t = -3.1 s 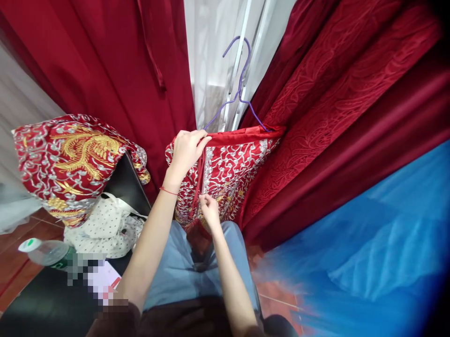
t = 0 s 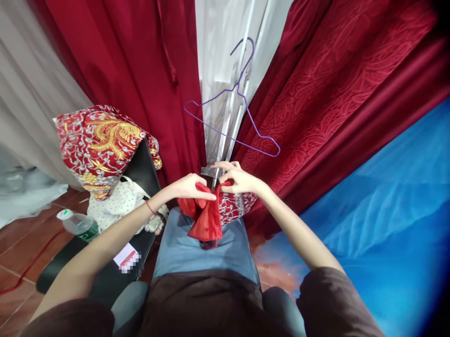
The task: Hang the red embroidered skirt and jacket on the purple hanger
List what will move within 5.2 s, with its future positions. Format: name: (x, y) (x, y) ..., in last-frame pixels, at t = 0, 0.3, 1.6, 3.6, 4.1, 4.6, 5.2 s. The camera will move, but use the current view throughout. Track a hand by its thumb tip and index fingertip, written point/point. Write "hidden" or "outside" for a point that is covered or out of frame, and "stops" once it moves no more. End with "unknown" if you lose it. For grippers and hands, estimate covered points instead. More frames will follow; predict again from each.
red embroidered skirt: (214, 208) (211, 211) (198, 161) (100, 150) (99, 148) (85, 153) (64, 157)
left hand: (212, 194)/(201, 194) (191, 173)/(181, 179) (186, 106)/(184, 112) unknown

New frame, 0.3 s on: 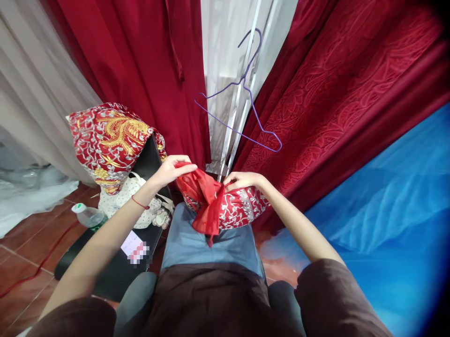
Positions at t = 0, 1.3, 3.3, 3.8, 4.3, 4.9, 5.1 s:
red embroidered skirt: (219, 204) (204, 157) (111, 146) (110, 144) (98, 149) (79, 151) (107, 148)
left hand: (199, 168)/(188, 173) (193, 101)/(191, 107) unknown

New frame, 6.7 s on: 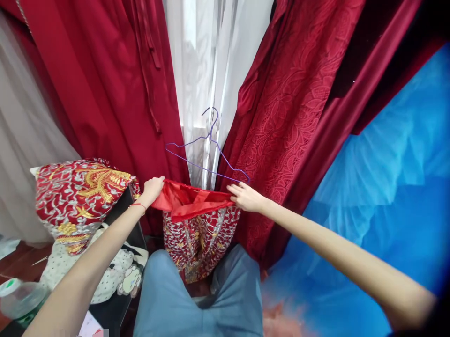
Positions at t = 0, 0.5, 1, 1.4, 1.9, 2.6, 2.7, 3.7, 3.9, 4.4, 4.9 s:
red embroidered skirt: (200, 227) (189, 208) (184, 196) (179, 198) (173, 197) (181, 199) (181, 200) (179, 193) (179, 193) (184, 190) (192, 198)
left hand: (165, 183)/(164, 183) (167, 158)/(164, 158) (166, 161)/(161, 162) (167, 154)/(165, 157) (167, 153)/(161, 154) (168, 161)/(168, 163) (168, 158)/(167, 160) (170, 141)/(165, 147) (173, 145)/(168, 146) (191, 140)/(187, 140) (191, 151)/(192, 149)
right hand: (233, 203)/(231, 201) (230, 182)/(231, 182) (224, 190)/(225, 191) (219, 195)/(223, 195) (201, 204)/(204, 207) (219, 186)/(221, 176) (220, 189)/(222, 179) (220, 190)/(220, 180) (220, 190)/(220, 181) (225, 189)/(226, 184) (233, 193)/(233, 177)

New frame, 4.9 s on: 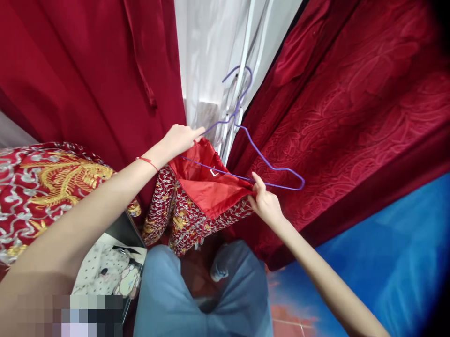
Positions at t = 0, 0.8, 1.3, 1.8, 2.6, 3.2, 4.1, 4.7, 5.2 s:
red embroidered skirt: (200, 201) (228, 213) (226, 222) (217, 214) (213, 212) (215, 209) stops
purple wire hanger: (233, 140) (232, 137) (231, 134) (230, 127) (233, 127) (234, 124) stops
left hand: (198, 135)/(199, 132) (199, 138)/(198, 135) (200, 139)/(199, 136) (194, 143)/(190, 141) (196, 146)/(193, 147) (205, 136)/(195, 137) (192, 75)/(200, 86) (169, 132)/(177, 135) (179, 156)/(172, 150)
right hand: (251, 194)/(253, 173) (316, 200)/(313, 203) (321, 193)/(315, 196) (260, 151)/(255, 142) (221, 152)/(215, 150) (202, 146)/(201, 137) (198, 145)/(203, 142) stops

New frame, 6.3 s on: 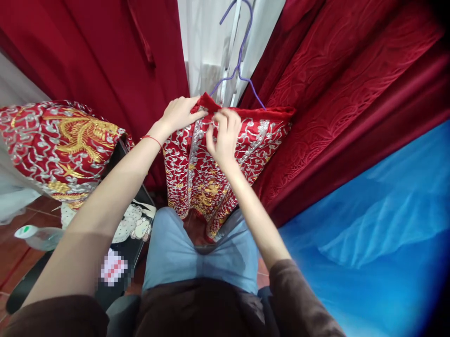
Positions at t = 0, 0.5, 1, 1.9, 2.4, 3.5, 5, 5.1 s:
red embroidered skirt: (214, 168) (224, 163) (223, 161) (224, 158) (224, 157) (225, 161) (220, 157) (220, 158)
left hand: (205, 114)/(203, 107) (208, 115)/(207, 109) (209, 117)/(205, 109) (207, 114)/(203, 108) (208, 117)/(205, 109) (209, 117)/(205, 110) (196, 176)/(195, 180) (196, 177)/(196, 181)
right hand: (210, 126)/(209, 119) (191, 153)/(192, 158) (192, 162)/(191, 164) (192, 163)/(189, 170) (193, 160)/(190, 168) (195, 153)/(192, 161) (197, 174)/(193, 180) (199, 175)/(194, 181)

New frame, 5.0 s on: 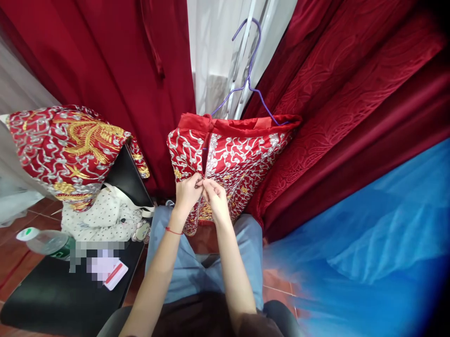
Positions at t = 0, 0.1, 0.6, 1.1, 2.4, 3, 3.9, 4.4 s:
left hand: (201, 182)/(200, 186) (201, 182)/(201, 187) (204, 177)/(203, 182) (203, 178)/(200, 185) (202, 153)/(199, 157) (200, 155)/(198, 158) (209, 106)/(208, 98) (195, 183)/(201, 182)
right hand: (203, 181)/(198, 187) (205, 181)/(199, 187) (205, 142)/(200, 151) (206, 148)/(200, 155) (205, 148)/(203, 151) (207, 137)/(208, 146) (201, 172)/(199, 167) (202, 171)/(198, 170)

